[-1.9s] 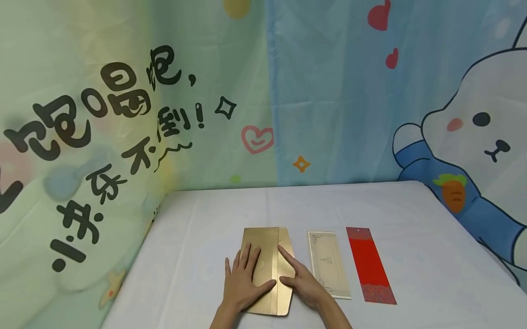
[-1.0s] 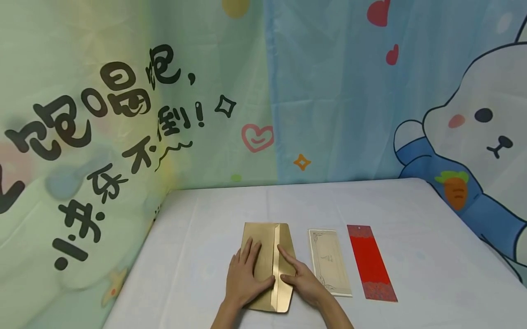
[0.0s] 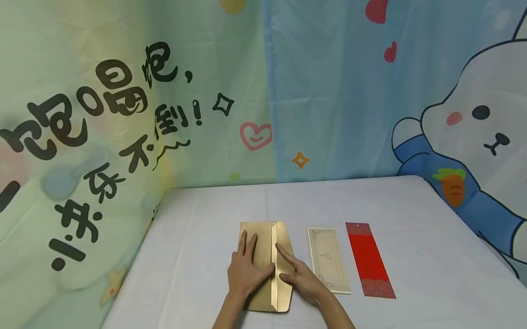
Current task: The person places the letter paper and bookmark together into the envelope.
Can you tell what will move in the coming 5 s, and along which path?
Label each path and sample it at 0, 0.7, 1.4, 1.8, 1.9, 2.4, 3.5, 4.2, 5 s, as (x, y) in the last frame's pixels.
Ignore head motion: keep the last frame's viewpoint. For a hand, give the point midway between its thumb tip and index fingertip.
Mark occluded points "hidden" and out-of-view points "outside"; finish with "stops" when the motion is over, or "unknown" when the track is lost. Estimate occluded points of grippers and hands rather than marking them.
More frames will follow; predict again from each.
cream folded letter paper: (328, 260) (328, 260) (328, 260) (328, 260) (328, 260) (321, 259) (321, 254) (314, 250) (291, 261)
right hand: (287, 255) (285, 257) (285, 260) (295, 253) (306, 248) (325, 251) (332, 247) (331, 242) (306, 257)

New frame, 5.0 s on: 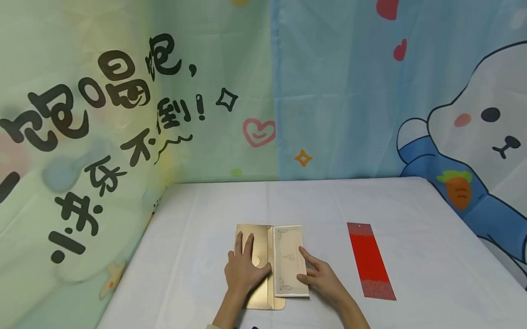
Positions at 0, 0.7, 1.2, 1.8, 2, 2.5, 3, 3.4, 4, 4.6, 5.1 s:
cream folded letter paper: (291, 261) (283, 266) (280, 267) (277, 267) (275, 267) (272, 267) (271, 266) (270, 266) (271, 266) (270, 265) hidden
right hand: (306, 258) (297, 264) (293, 265) (290, 264) (288, 263) (284, 263) (282, 263) (282, 263) (287, 263) (287, 263) unknown

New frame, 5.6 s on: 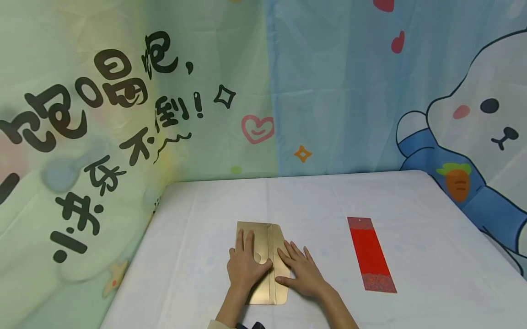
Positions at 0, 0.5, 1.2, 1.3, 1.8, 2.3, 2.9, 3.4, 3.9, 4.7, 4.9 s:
red bookmark: (371, 253) (371, 253) (371, 253) (371, 253) (369, 252) (354, 253) (296, 255) (284, 261) (281, 262) (277, 262) (277, 261)
right hand: (287, 259) (296, 250) (371, 247) unknown

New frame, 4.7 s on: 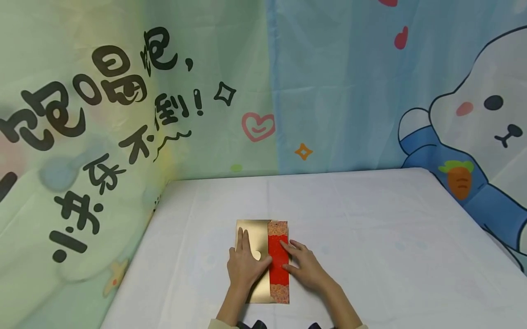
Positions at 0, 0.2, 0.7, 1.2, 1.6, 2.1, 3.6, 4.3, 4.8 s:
right hand: (292, 250) (292, 249) (292, 248) (289, 249) (291, 253) (283, 253) (282, 260) (288, 252) (288, 252)

